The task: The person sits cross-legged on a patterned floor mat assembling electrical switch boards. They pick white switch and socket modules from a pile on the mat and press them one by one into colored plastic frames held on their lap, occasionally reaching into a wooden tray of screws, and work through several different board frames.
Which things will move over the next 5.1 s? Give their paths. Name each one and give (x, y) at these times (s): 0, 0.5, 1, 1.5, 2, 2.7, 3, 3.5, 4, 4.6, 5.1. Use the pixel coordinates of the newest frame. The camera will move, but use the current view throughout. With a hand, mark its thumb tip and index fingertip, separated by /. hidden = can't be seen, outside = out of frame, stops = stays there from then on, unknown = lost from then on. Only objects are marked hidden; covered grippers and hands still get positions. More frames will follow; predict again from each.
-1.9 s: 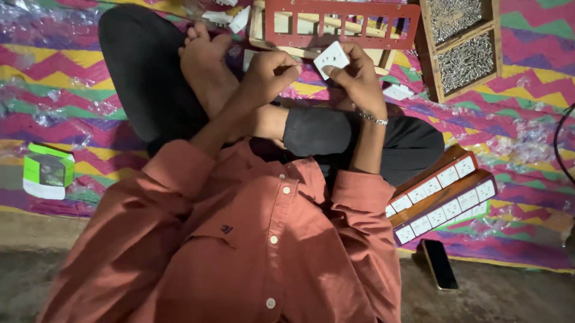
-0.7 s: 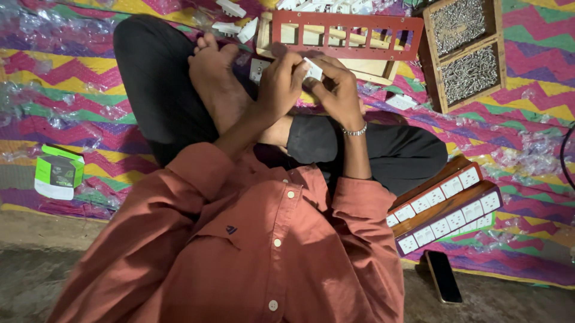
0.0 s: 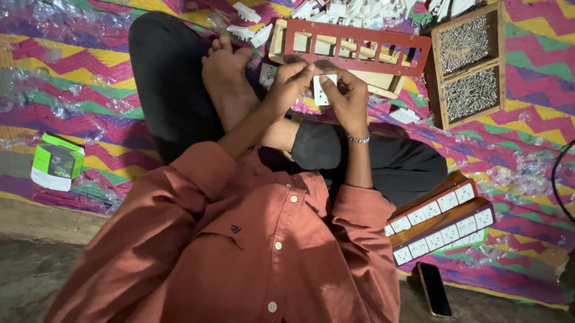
white socket module: (324, 89) (334, 78) (317, 82) (310, 85) (318, 78) (315, 82) (298, 85) (249, 49) (290, 103) (299, 116) (299, 120)
red slotted switch board frame: (357, 48) (355, 46) (363, 74) (360, 82) (362, 84) (359, 91) (339, 89) (255, 114) (273, 181) (297, 201) (296, 202)
left hand: (317, 66)/(321, 70) (301, 35)/(298, 16) (309, 54)/(315, 48) (311, 62)/(320, 57) (315, 85)/(320, 60) (314, 88)/(316, 73) (300, 87)/(295, 74) (250, 43)/(254, 39) (282, 100)/(298, 80) (300, 113)/(310, 102) (300, 115)/(314, 106)
right hand: (324, 79)/(322, 75) (333, 76)/(334, 69) (324, 79)/(325, 72) (318, 82)/(320, 75) (319, 76)/(341, 60) (321, 87)/(334, 79) (392, 108)/(405, 87) (447, 50)/(451, 46) (453, 44)/(454, 42) (308, 120)/(310, 117) (306, 121)/(310, 120)

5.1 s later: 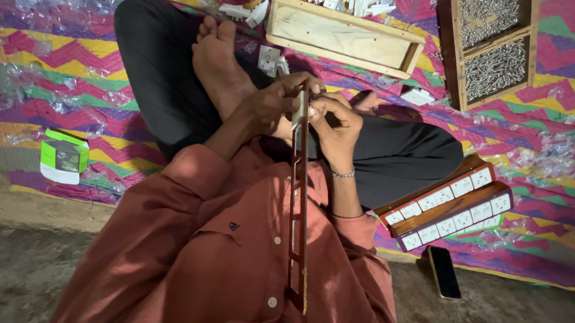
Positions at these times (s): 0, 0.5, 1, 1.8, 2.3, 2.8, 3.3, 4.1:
white socket module: (300, 107) (301, 111) (298, 108) (299, 111) (300, 114) (299, 112) (301, 109) (320, 72)
red slotted switch board frame: (299, 193) (301, 197) (298, 197) (299, 199) (301, 198) (299, 198) (300, 192) (317, 147)
left hand: (301, 103)/(316, 91) (306, 106)/(318, 95) (300, 107)/(314, 95) (299, 107)/(316, 95) (302, 109)/(317, 96) (300, 108)/(313, 95) (304, 104)/(318, 94) (321, 69)/(330, 57)
right hand: (308, 108)/(313, 106) (315, 103)/(315, 106) (311, 110)/(313, 109) (314, 110)/(316, 109) (314, 107)/(315, 110) (313, 109)/(315, 110) (313, 107)/(315, 105) (331, 77)/(332, 78)

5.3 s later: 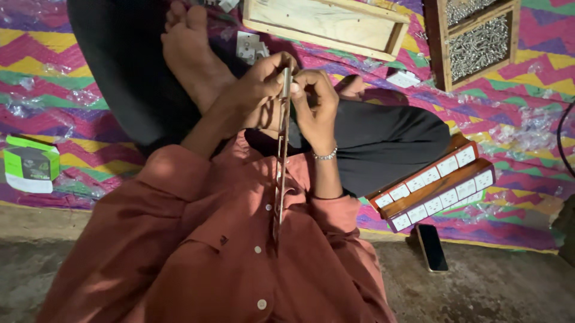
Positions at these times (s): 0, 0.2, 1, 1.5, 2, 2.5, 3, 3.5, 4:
white socket module: (286, 83) (285, 85) (283, 69) (281, 66) (282, 66) (277, 70) (279, 76) (276, 85) (280, 74)
red slotted switch board frame: (282, 154) (282, 153) (289, 139) (291, 134) (286, 134) (282, 139) (282, 140) (281, 144) (286, 146)
left hand: (291, 78)/(294, 73) (290, 77)/(293, 75) (290, 64)/(292, 54) (292, 62)/(289, 41) (285, 64)/(284, 58) (277, 57)/(277, 50) (283, 56)/(277, 62) (289, 63)/(282, 61) (296, 71)/(299, 54)
right hand: (293, 83)/(297, 83) (294, 83)/(297, 81) (318, 70)/(302, 65) (303, 70)/(291, 69) (296, 70)/(286, 69) (285, 70)/(277, 67) (284, 71)/(286, 57) (287, 73)/(291, 72) (466, 1)/outside

